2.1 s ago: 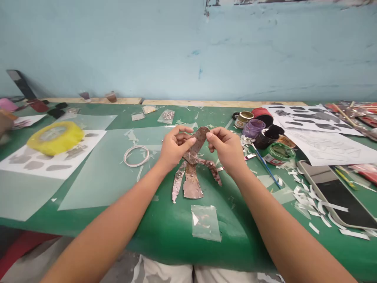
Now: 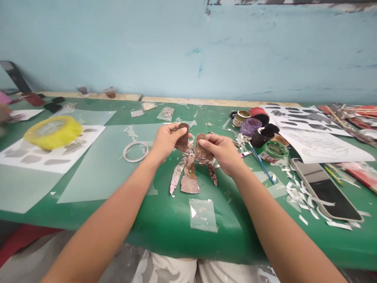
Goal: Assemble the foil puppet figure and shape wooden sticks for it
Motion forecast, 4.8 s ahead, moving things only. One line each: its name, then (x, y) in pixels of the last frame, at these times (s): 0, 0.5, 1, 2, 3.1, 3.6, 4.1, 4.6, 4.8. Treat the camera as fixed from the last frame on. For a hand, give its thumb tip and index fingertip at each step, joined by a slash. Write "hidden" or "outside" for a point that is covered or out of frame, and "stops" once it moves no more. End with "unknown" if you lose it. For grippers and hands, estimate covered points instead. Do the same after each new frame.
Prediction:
copper foil puppet piece: (183, 138) (175, 131) (166, 126) (166, 128) (186, 138) (186, 139) (185, 136) (187, 138) (188, 136)
copper foil puppet piece: (203, 149) (205, 166) (201, 168) stops
left hand: (190, 129)/(188, 131) (178, 121)/(177, 126) (167, 117)/(168, 119) (166, 119)/(167, 121) (193, 139)/(195, 134) stops
right hand: (199, 141)/(200, 146) (201, 150)/(199, 150) (191, 147)/(188, 147) (181, 135)/(181, 136) (194, 136)/(195, 138) (193, 139)/(194, 140) (193, 139)/(198, 136) stops

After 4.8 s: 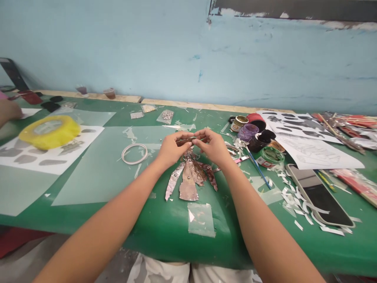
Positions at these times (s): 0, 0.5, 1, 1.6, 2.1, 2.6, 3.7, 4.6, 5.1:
jointed foil puppet figure: (188, 175) (188, 175) (188, 162) (186, 167) (186, 163) (185, 162) (187, 159) (175, 127) (170, 124)
copper foil puppet piece: (187, 140) (194, 135) (206, 141) (208, 150) (206, 151) stops
metal hole punch pliers: hidden hidden hidden hidden hidden (219, 141) (219, 141) (220, 120) (214, 133)
left hand: (192, 145)/(194, 137) (186, 147)/(181, 150) (183, 205)/(197, 181) (187, 200)/(191, 185) (188, 179)/(188, 179) (186, 179)/(183, 174) (189, 170)/(183, 171) (199, 126)/(194, 130) (194, 126)/(189, 139)
right hand: (193, 142)/(195, 139) (203, 136)/(206, 138) (210, 132)/(209, 131) (211, 140)/(208, 138) (208, 142)/(203, 141) (223, 145)/(220, 140) (222, 147)/(223, 143) (212, 128)/(220, 135) (208, 140)/(218, 147)

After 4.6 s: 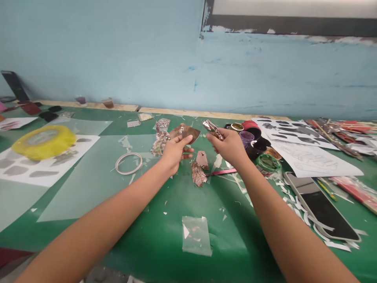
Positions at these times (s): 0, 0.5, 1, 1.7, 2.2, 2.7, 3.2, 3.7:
jointed foil puppet figure: (171, 137) (165, 133) (163, 134) (163, 135) (163, 135) (165, 136) stops
metal hole punch pliers: (214, 130) (210, 144) (207, 148) (206, 145) (202, 148) stops
left hand: (194, 136)/(189, 139) (189, 137)/(184, 149) (190, 140)/(182, 154) (189, 142)/(181, 155) (189, 142)/(182, 155) (192, 141)/(184, 153) stops
right hand: (207, 137)/(216, 144) (204, 149)/(213, 157) (203, 151)/(210, 158) (199, 151)/(207, 159) (198, 154)/(206, 161) (200, 154)/(207, 160) stops

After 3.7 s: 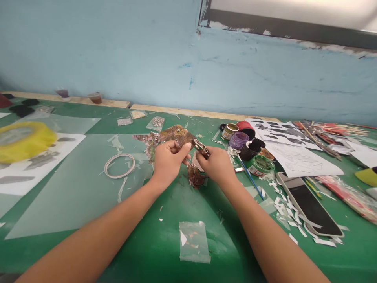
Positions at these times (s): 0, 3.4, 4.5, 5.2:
jointed foil puppet figure: (163, 138) (175, 147) (159, 132) (159, 139)
metal hole punch pliers: (201, 149) (216, 137) (193, 151) (201, 149)
left hand: (191, 143)/(184, 156) (183, 132)/(194, 139) (185, 147)/(180, 147) (184, 139)/(181, 147)
right hand: (199, 155)/(205, 162) (207, 143)/(218, 154) (197, 155)/(199, 159) (199, 154)/(204, 160)

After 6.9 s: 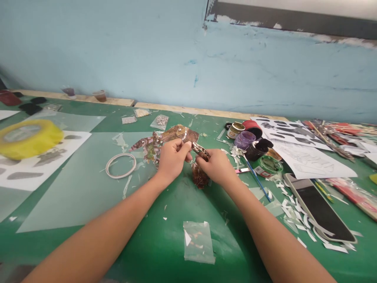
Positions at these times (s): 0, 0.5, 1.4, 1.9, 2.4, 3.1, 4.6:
jointed foil puppet figure: (164, 138) (166, 136) (221, 156) (220, 157) (171, 139) (163, 132) (156, 130)
metal hole punch pliers: (200, 151) (202, 150) (200, 145) (198, 143) (214, 138) (199, 150) hidden
left hand: (191, 142)/(189, 154) (193, 142)/(189, 154) (207, 158)/(204, 159) (208, 153)/(205, 156) unknown

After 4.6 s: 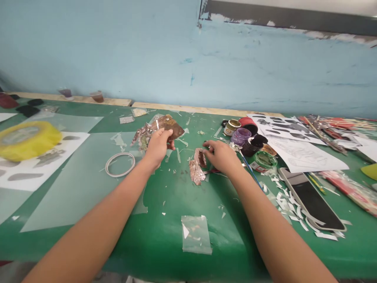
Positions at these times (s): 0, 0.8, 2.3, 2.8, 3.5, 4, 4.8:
jointed foil puppet figure: (153, 129) (161, 137) (163, 139) stops
left hand: (174, 132)/(170, 137) (182, 145)/(174, 150) (184, 147)/(176, 153) (188, 145)/(186, 147) (191, 147)/(187, 151) stops
right hand: (206, 151)/(204, 147) (198, 151)/(200, 151) (201, 154)/(201, 153) (198, 145)/(197, 136) (211, 142)/(207, 142) (207, 165)/(207, 164) (210, 147)/(205, 148)

